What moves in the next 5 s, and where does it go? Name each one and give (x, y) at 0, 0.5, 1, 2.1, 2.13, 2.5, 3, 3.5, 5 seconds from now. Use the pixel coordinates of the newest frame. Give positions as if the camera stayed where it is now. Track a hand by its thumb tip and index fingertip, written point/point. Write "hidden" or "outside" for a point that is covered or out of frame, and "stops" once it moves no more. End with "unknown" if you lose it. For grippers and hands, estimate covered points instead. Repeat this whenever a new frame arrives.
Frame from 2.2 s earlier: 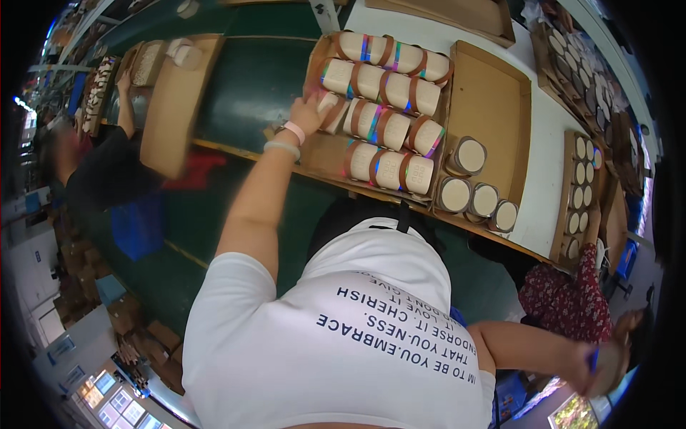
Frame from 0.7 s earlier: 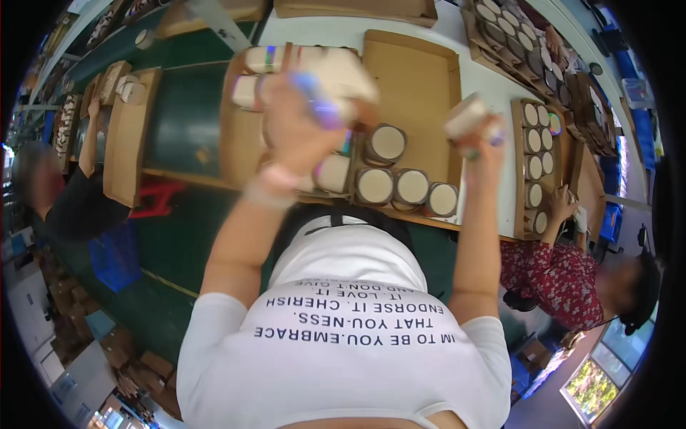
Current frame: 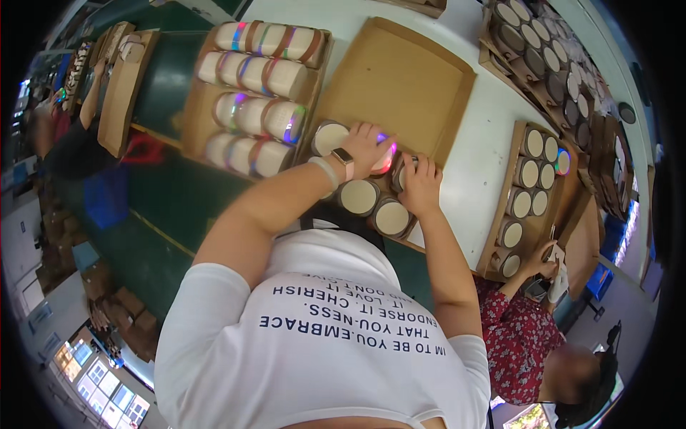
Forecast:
cream speaker with brown strap: (221, 149) (221, 149) (236, 148) (237, 42) (235, 43) (235, 46) (133, 91) (157, 147) (366, 108)
cream speaker with brown strap: (244, 156) (244, 156) (252, 155) (265, 73) (264, 73) (246, 76) (278, 92) (502, 291) (398, 120)
left hand: (372, 159)/(395, 134) (386, 171)/(405, 154) (237, 161)/(218, 138) (239, 86)/(247, 68) (238, 77)/(242, 54) (235, 56)/(236, 26) (157, 106)/(108, 93) (169, 180)/(125, 108) (360, 123)/(381, 94)
right hand: (406, 189)/(406, 154) (413, 198)/(419, 160) (265, 164)/(252, 142) (273, 112)/(261, 91) (272, 115)/(260, 94) (258, 105)/(238, 74) (284, 99)/(303, 65) (599, 329)/(617, 345) (395, 138)/(409, 97)

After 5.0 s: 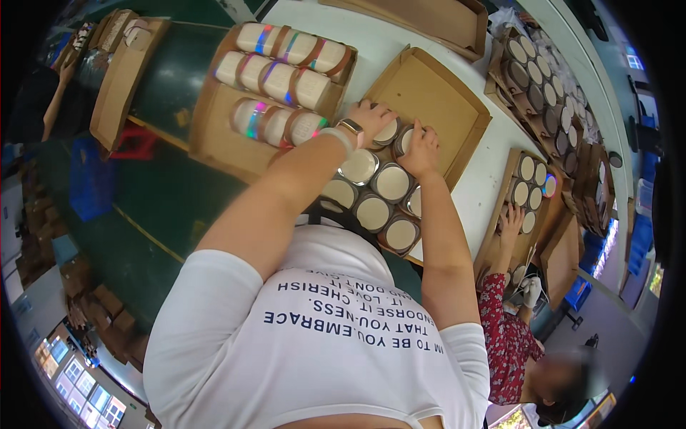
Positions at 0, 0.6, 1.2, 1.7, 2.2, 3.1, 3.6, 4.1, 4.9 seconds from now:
cream speaker with brown strap: (250, 116) (250, 116) (230, 67) (247, 56) (244, 60) (237, 104) (255, 114) (313, 167) (426, 89)
cream speaker with brown strap: (278, 124) (278, 124) (291, 82) (321, 56) (330, 64) (323, 96) (306, 163) (413, 175) (437, 163)
left hand: (371, 141)/(394, 115) (251, 128)/(227, 108) (222, 70)/(220, 67) (236, 69)/(224, 45) (248, 77)/(248, 40) (220, 103)/(264, 88) (234, 113)/(290, 117) (297, 180)/(286, 164) (410, 97)/(425, 66)
right hand: (402, 158)/(419, 120) (326, 151)/(324, 124) (309, 81)/(315, 78) (321, 96)/(316, 71) (330, 82)/(331, 46) (369, 96)/(332, 70) (331, 182)/(382, 127) (399, 195)/(451, 162) (426, 171)/(437, 140)

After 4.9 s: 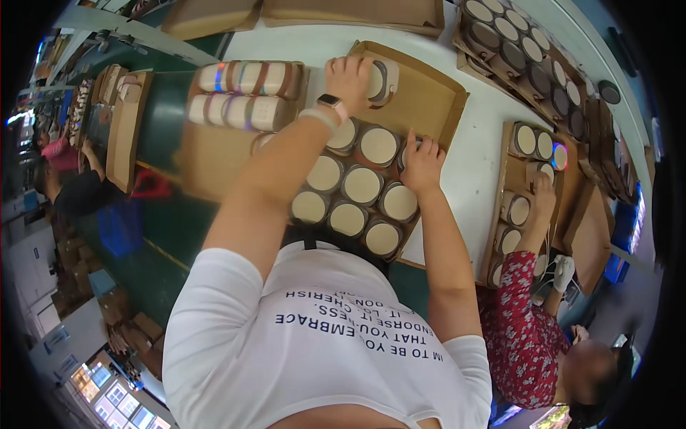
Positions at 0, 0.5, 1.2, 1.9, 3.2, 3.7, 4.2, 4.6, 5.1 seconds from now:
cream speaker with brown strap: (375, 82) (361, 96) stops
cream speaker with brown strap: (280, 152) (280, 152) (216, 158) (223, 170) (179, 168) (61, 227) (356, 136) (407, 102) (407, 109)
cream speaker with brown strap: (271, 189) (271, 189) (292, 149) (265, 169) (225, 170) (442, 327) (403, 206) (462, 124) (434, 129)
left hand: (369, 94)/(370, 58) (289, 126)/(271, 95) (223, 165)/(213, 147) (228, 177)/(218, 150) (197, 183)/(160, 159) (91, 204)/(64, 200) (352, 159)/(335, 108) (405, 121)/(411, 82) (401, 123)/(413, 87)
right hand: (411, 167)/(414, 131) (422, 171)/(435, 144) (298, 150)/(306, 126) (278, 185)/(254, 161) (256, 187)/(252, 140) (512, 310)/(554, 338) (400, 228)/(443, 192) (455, 134)/(487, 123) (431, 140)/(436, 108)

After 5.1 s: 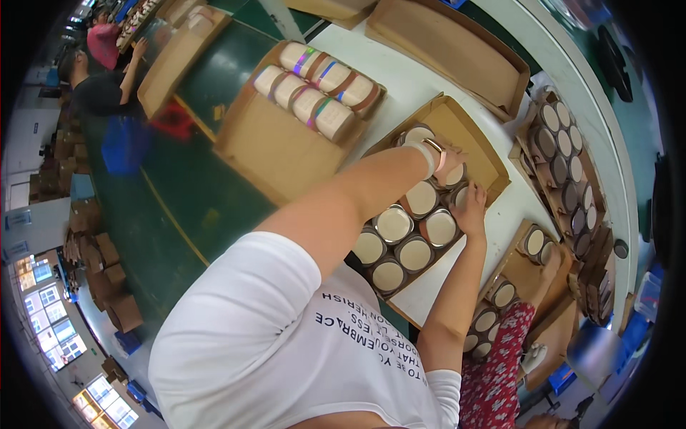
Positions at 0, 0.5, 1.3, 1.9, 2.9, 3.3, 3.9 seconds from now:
cream speaker with brown strap: (269, 82) (269, 82) (223, 92) (241, 135) (201, 116) (179, 105) (175, 100)
cream speaker with brown strap: (288, 91) (288, 91) (267, 90) (272, 149) (297, 177) (295, 175) (292, 169)
left hand: (439, 181)/(462, 154) (276, 115)/(250, 97) (242, 124)/(243, 120) (248, 176)/(254, 172) (237, 126)/(231, 94) (206, 99)/(243, 86) (227, 115)/(202, 72)
right hand: (456, 205)/(473, 180) (377, 216)/(382, 200) (288, 103)/(286, 99) (288, 180)/(281, 163) (306, 186)/(311, 163) (317, 180)/(326, 155) (369, 218)/(372, 202)

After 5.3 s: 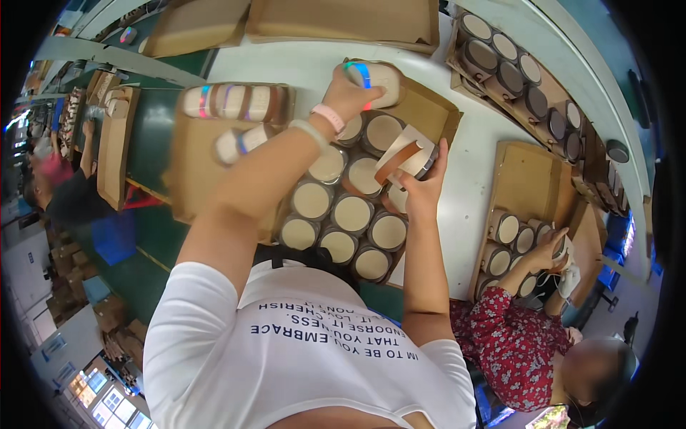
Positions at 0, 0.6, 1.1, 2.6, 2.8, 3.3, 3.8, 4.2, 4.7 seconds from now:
cream speaker with brown strap: (374, 85) (357, 89) (412, 117) stops
cream speaker with brown strap: (407, 157) (425, 112) (448, 120) stops
cream speaker with brown strap: (230, 146) (230, 146) (230, 146) (203, 176) (208, 183) (213, 185) (184, 185) (168, 199) (166, 201)
cream speaker with brown strap: (257, 139) (257, 139) (257, 139) (268, 156) (270, 183) (228, 176) (244, 174) (261, 184) (262, 186)
left hand: (381, 92)/(347, 67) (353, 97)/(379, 75) (269, 188)/(249, 165) (213, 177)/(221, 161) (218, 184)/(218, 162) (220, 187)/(214, 162) (204, 192)/(179, 170) (176, 205)/(176, 179) (166, 202)/(179, 184)
right hand: (399, 172)/(441, 140) (427, 125)/(444, 90) (387, 118)/(395, 100) (284, 169)/(281, 171) (276, 203)/(279, 209) (265, 196)/(234, 184) (258, 183)/(240, 159) (270, 196)/(263, 164) (269, 194)/(259, 171)

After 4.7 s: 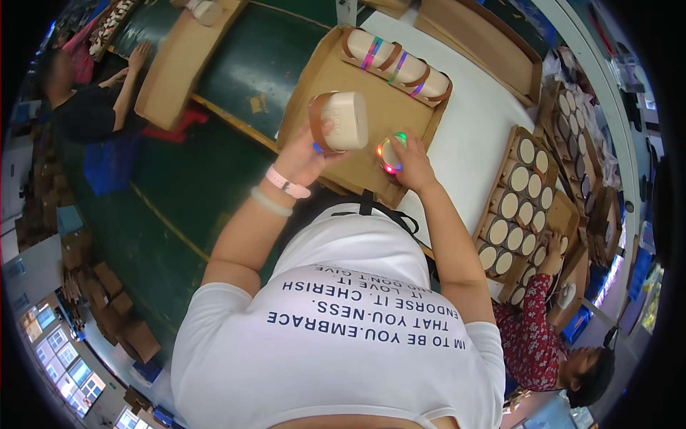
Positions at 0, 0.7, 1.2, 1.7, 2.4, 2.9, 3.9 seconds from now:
cream speaker with brown strap: (339, 121) (336, 124) (189, 92) (378, 154) (405, 193) (415, 203) (427, 200)
cream speaker with brown strap: (393, 153) (397, 159) (593, 339) (408, 165) (428, 209) (428, 222) (448, 224)
cream speaker with brown strap: (362, 47) (362, 47) (362, 47) (362, 47) (362, 47) (362, 47) (394, 150)
cream speaker with brown strap: (386, 59) (386, 59) (386, 59) (386, 59) (386, 59) (386, 59) (447, 107)
shallow cardboard tray: (362, 116) (362, 116) (362, 116) (362, 116) (407, 141) (431, 151) (431, 151)
left hand: (330, 122)/(338, 111) (325, 122)/(338, 110) (146, 123)/(153, 43) (362, 165)/(374, 135) (387, 204)/(418, 184) (393, 210)/(428, 191) (380, 161)/(375, 137)
right hand: (390, 164)/(389, 138) (397, 173)/(399, 139) (579, 293)/(597, 278) (399, 179)/(423, 146) (414, 222)/(430, 194) (409, 235)/(432, 206) (448, 105)/(451, 93)

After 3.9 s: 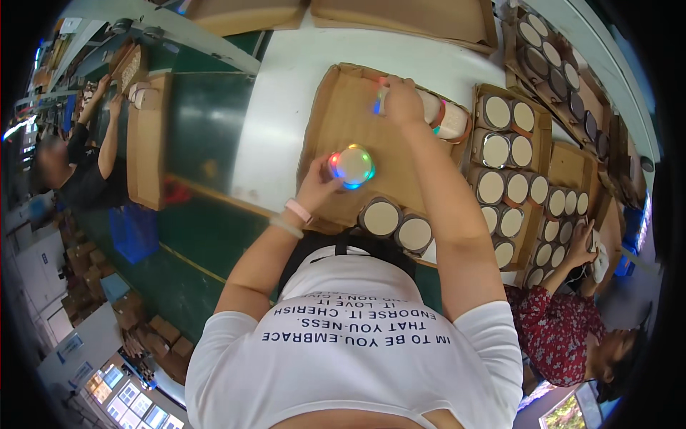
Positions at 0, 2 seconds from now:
cream speaker with brown strap: (352, 166) (297, 164)
cream speaker with brown strap: (392, 100) (439, 370)
left hand: (341, 181)/(332, 158) (297, 213)/(251, 178)
right hand: (392, 97)/(393, 81) (468, 308)/(495, 360)

